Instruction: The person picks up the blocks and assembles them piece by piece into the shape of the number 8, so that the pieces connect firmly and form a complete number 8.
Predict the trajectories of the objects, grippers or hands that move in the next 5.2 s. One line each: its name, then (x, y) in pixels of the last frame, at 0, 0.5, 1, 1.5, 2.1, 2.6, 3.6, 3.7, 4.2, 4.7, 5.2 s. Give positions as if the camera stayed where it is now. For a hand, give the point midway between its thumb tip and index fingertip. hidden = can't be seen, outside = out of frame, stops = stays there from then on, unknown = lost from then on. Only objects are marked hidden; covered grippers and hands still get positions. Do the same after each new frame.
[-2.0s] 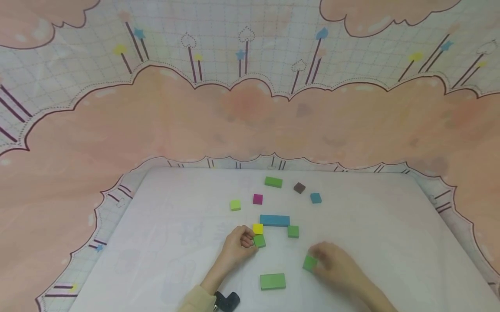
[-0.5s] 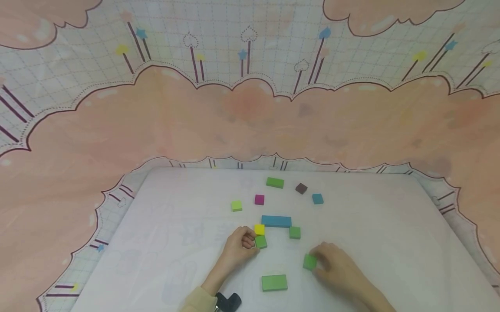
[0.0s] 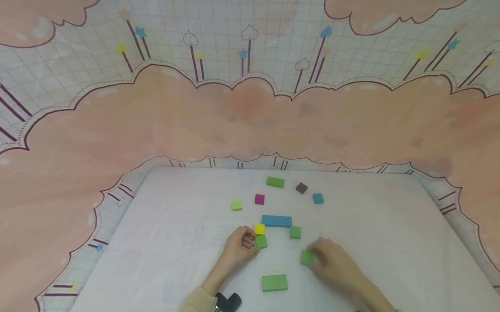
small green square block: (307, 257) (300, 252) (295, 246) stops
left hand: (252, 243) (252, 242) (252, 242) (252, 243) (252, 243) (247, 244) (262, 277) (262, 279) (263, 282) (263, 285) (264, 286)
right hand: (303, 257) (296, 251) (291, 245) stops

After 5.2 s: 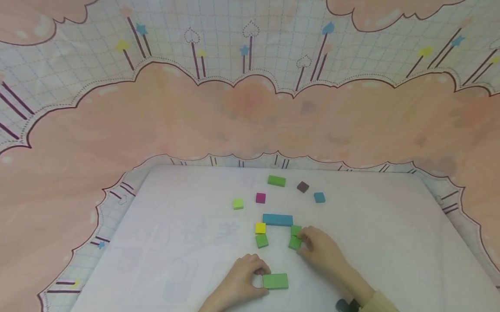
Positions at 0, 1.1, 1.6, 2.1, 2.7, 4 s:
green rectangular block: (275, 281) (276, 270) (278, 260) (278, 256) (279, 253) (278, 250)
left hand: (265, 284) (266, 271) (267, 261) (268, 255) (266, 252) (267, 250)

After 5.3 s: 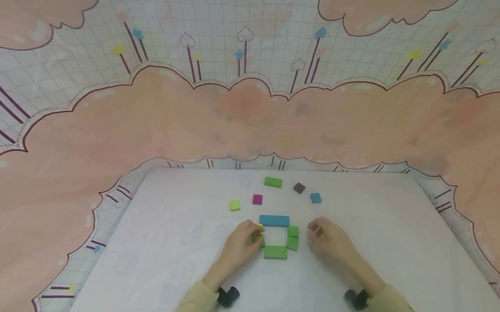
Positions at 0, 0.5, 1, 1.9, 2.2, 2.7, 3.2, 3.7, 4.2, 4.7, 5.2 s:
left hand: (258, 235) (253, 223) (253, 216) stops
right hand: (303, 230) (307, 223) (309, 212) (313, 197) (314, 196) (313, 197) (313, 198) (313, 198) (312, 199) (310, 200) (306, 202)

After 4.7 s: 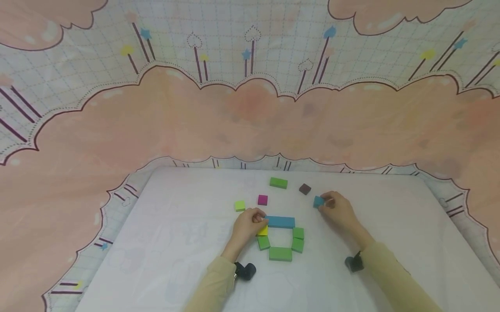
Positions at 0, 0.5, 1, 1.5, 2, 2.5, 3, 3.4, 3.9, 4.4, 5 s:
small blue square block: (319, 202) (314, 203) (308, 206) (301, 209) (298, 212) stops
left hand: (262, 219) (262, 219) (262, 219) (262, 219) (262, 219) (262, 219) (262, 219) (262, 219) (261, 217) (257, 215) (253, 198)
right hand: (316, 201) (311, 203) (304, 206) (298, 208) (294, 211) stops

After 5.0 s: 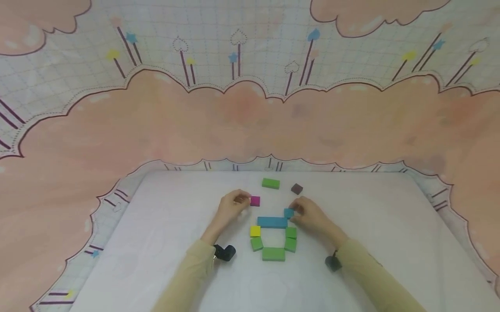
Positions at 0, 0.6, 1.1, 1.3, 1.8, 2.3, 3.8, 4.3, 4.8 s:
small lime square block: (233, 208) (233, 208) (233, 208) (233, 207) (232, 208) (237, 208) (252, 211) stops
left hand: (245, 199) (228, 199) (226, 207) (225, 208) (225, 208) (229, 209) (245, 210) stops

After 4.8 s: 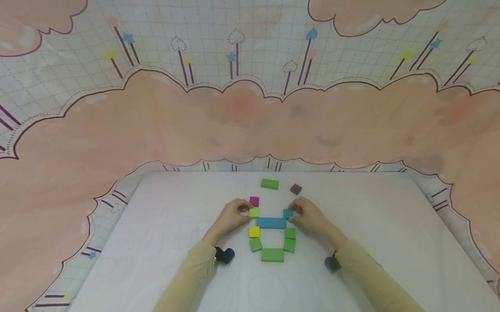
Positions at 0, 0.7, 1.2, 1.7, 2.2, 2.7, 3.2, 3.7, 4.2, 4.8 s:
right hand: (283, 213) (283, 214) (284, 212) (294, 205) (297, 192) (294, 187) (293, 188) (294, 190) stops

